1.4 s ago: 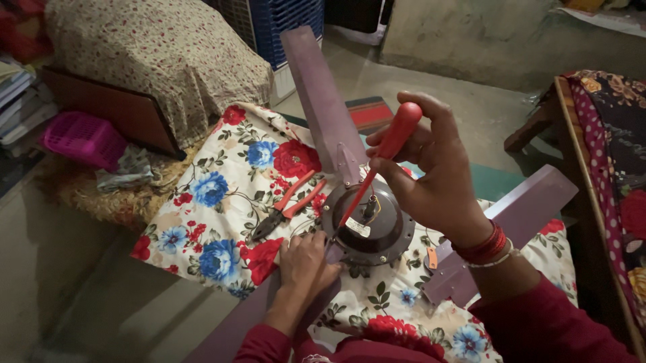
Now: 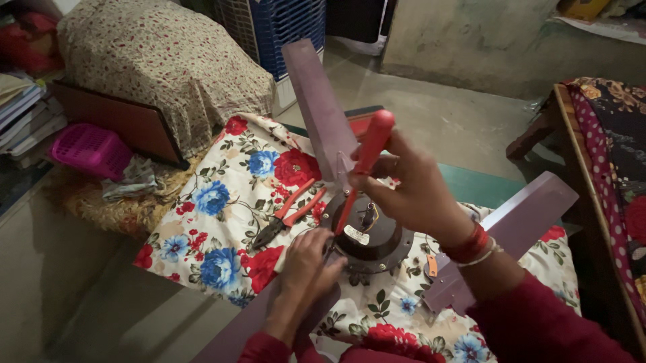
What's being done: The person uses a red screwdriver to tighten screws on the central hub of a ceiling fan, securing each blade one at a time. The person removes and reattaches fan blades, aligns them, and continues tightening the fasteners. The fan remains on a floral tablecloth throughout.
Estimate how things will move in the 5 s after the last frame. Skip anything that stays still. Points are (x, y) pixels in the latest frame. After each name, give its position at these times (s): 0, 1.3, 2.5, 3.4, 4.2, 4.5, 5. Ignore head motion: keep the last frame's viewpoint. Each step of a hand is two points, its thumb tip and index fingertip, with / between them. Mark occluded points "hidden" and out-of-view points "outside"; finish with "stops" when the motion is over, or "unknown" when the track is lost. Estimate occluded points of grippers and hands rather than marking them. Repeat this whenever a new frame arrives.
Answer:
red screwdriver: (360, 169) (353, 162) (357, 169) (360, 163) (367, 166) (369, 173) (373, 177)
purple fan blade: (257, 328) (315, 310) (315, 313) (314, 311) (312, 312) (311, 320) (311, 318)
left hand: (341, 258)/(330, 230) (347, 235)/(337, 235) (348, 237)/(340, 237) (348, 234)/(347, 225) (348, 240)/(339, 233) (347, 293)/(325, 239) (346, 281)/(330, 238)
right hand: (356, 181)/(364, 134) (351, 167)/(360, 117) (353, 181)/(358, 129) (355, 176)/(360, 128) (344, 170)/(381, 116) (354, 178)/(380, 135) (368, 182)/(353, 140)

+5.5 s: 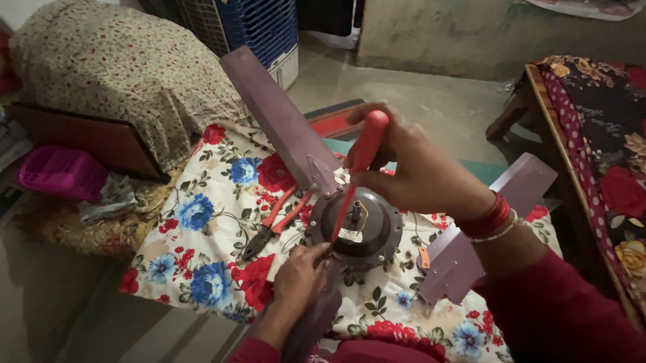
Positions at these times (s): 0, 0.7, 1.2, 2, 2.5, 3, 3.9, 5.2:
red screwdriver: (356, 176) (356, 179) (354, 186) (379, 199) (381, 194) (382, 200) (383, 195) (378, 182)
purple fan blade: (313, 323) (309, 324) (309, 322) (313, 326) (317, 327) (312, 339) (267, 352) (263, 358)
left hand: (327, 262)/(326, 246) (333, 243)/(335, 231) (343, 247)/(329, 243) (332, 260)/(331, 247) (339, 265)/(333, 249) (340, 264)/(335, 250) stops
right hand: (352, 180)/(349, 123) (346, 180)/(353, 141) (345, 194)/(338, 156) (381, 204)/(382, 172) (366, 191)/(394, 147) (379, 210)/(377, 151) (381, 199)/(384, 160) (368, 174)/(389, 138)

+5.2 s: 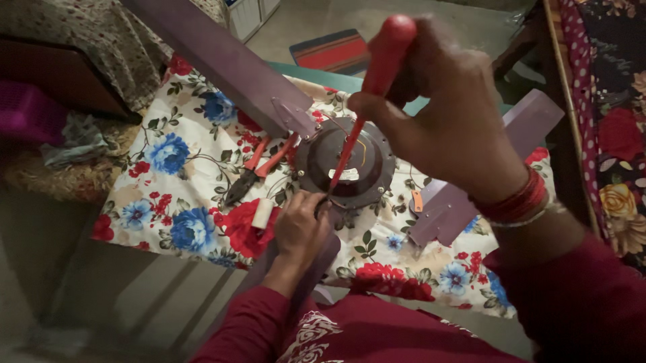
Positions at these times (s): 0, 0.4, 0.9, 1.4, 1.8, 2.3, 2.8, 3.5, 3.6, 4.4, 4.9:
red screwdriver: (364, 109) (362, 110) (354, 106) (360, 108) (363, 110) (366, 104) (364, 97) (426, 69) (471, 63) (532, 120) (573, 111)
purple fan blade: (247, 297) (249, 293) (244, 295) (244, 295) (242, 296) (242, 293) (240, 291) (249, 275) (246, 272) (394, 112) (524, 153)
left hand: (327, 206)/(322, 196) (328, 207)/(324, 195) (327, 206)/(323, 197) (328, 205)/(326, 197) (328, 205)/(325, 198) (328, 207)/(325, 196) (328, 204)/(323, 198) (327, 203)/(324, 196) (327, 204)/(323, 193) (388, 37)/(369, 26) (337, 142)/(312, 148)
right hand: (352, 99)/(380, 48) (370, 111)/(351, 61) (343, 100)/(360, 75) (359, 115)/(356, 85) (343, 106)/(380, 35) (361, 105)/(349, 49) (356, 95)/(390, 18) (466, 30)/outside (534, 17)/outside (479, 105)/(473, 87) (565, 132)/(554, 137)

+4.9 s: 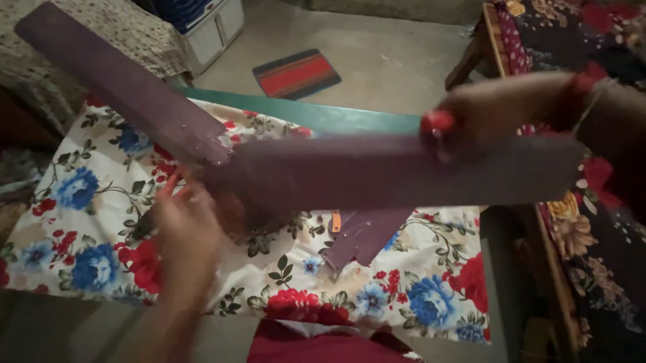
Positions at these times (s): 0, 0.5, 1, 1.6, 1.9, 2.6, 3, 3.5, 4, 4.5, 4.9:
red screwdriver: (440, 131) (478, 127) (454, 114) (459, 112) (478, 113) (453, 131) (424, 158) (391, 220) (419, 232) stops
purple fan blade: (399, 173) (410, 206) (398, 197) (405, 194) (413, 180) (405, 202) stops
small orange gasket: hidden hidden hidden (308, 261) (308, 261) (316, 247) hidden hidden hidden hidden hidden
left hand: (195, 170)/(184, 176) (300, 264)/(303, 277) (307, 275)/(308, 266) (283, 260)/(286, 262) (293, 258)/(288, 261) (316, 252)/(309, 246) (310, 258)/(311, 249) (300, 263)/(308, 253) (300, 249)/(294, 251) (307, 208)/(307, 213) (316, 231)/(313, 219)
right hand: (433, 151)/(431, 156) (437, 179)/(427, 170) (430, 185)/(414, 165) (430, 182)/(421, 160) (436, 175)/(425, 155) (420, 190)/(398, 164) (380, 212)/(370, 190) (344, 294)/(341, 272) (328, 212)/(341, 202) (327, 201)/(334, 198) (320, 211)/(325, 210)

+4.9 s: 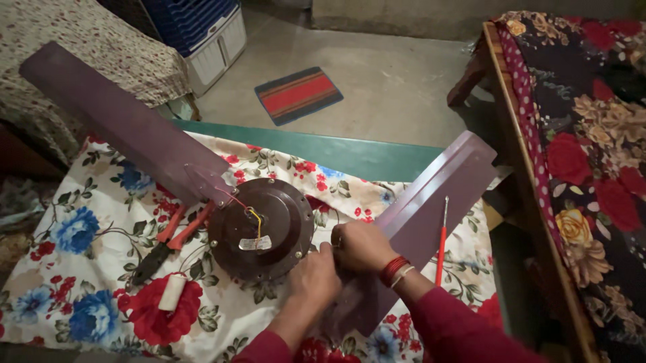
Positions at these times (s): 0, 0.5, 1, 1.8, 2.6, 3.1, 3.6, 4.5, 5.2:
purple fan blade: (419, 232) (419, 232) (419, 232) (414, 226) (432, 199) (441, 175) (409, 171) stops
purple fan blade: (404, 207) (404, 207) (404, 207) (405, 194) (420, 168) (422, 153) (391, 159) stops
white floral tablecloth: (247, 292) (247, 292) (247, 292) (331, 190) (350, 197) (300, 190) (330, 214) (316, 218) (315, 207)
small orange gasket: (340, 253) (341, 250) (337, 250) hidden hidden hidden hidden (364, 205) (364, 205)
left hand: (329, 269)/(325, 256) (342, 255)/(337, 257) (327, 226)/(339, 233) (355, 200)/(355, 205) (399, 171)/(409, 158) (423, 124)/(412, 132) (366, 215)/(360, 212) (257, 145)/(260, 144) (123, 105)/(76, 110)
right hand: (333, 248)/(338, 246) (339, 236)/(342, 231) (353, 239)/(351, 226) (485, 154)/(481, 150) (485, 153)/(477, 150) (470, 158)/(465, 159) (467, 189)/(480, 168) (485, 189)/(484, 189) (420, 215)/(426, 206)

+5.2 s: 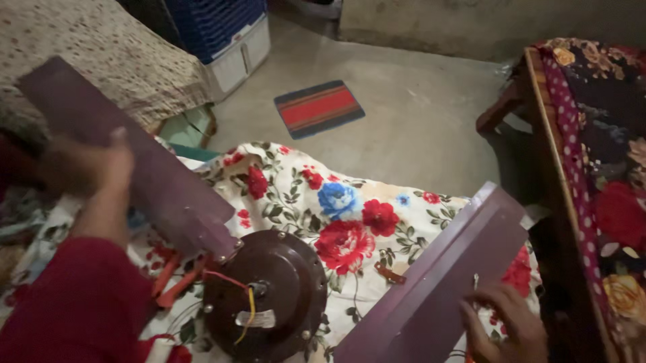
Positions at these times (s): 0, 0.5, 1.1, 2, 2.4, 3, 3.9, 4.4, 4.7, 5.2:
dark fan motor hub with one attached blade: (264, 295) (264, 295) (264, 295) (271, 297) (271, 289) (266, 292) (253, 283) (254, 277) (258, 283) (256, 284)
white floral tablecloth: (328, 272) (285, 231) (262, 223) (168, 251) stops
left hand: (118, 131)/(63, 137) (153, 167)/(168, 163) (101, 162)/(147, 155) (240, 307)/(230, 294) (251, 297)/(238, 288) (220, 286)/(205, 272) (219, 288)/(206, 266) (266, 323)/(236, 239) (260, 315)/(239, 231) (265, 294)/(232, 227)
right hand: (461, 304)/(468, 293) (283, 200)/(272, 187) (261, 175)/(262, 156) (326, 315)/(332, 273) (318, 328)/(328, 294) (316, 336)/(333, 290) (326, 360)/(323, 326) (359, 344)/(341, 320) outside/(413, 268) outside/(402, 290)

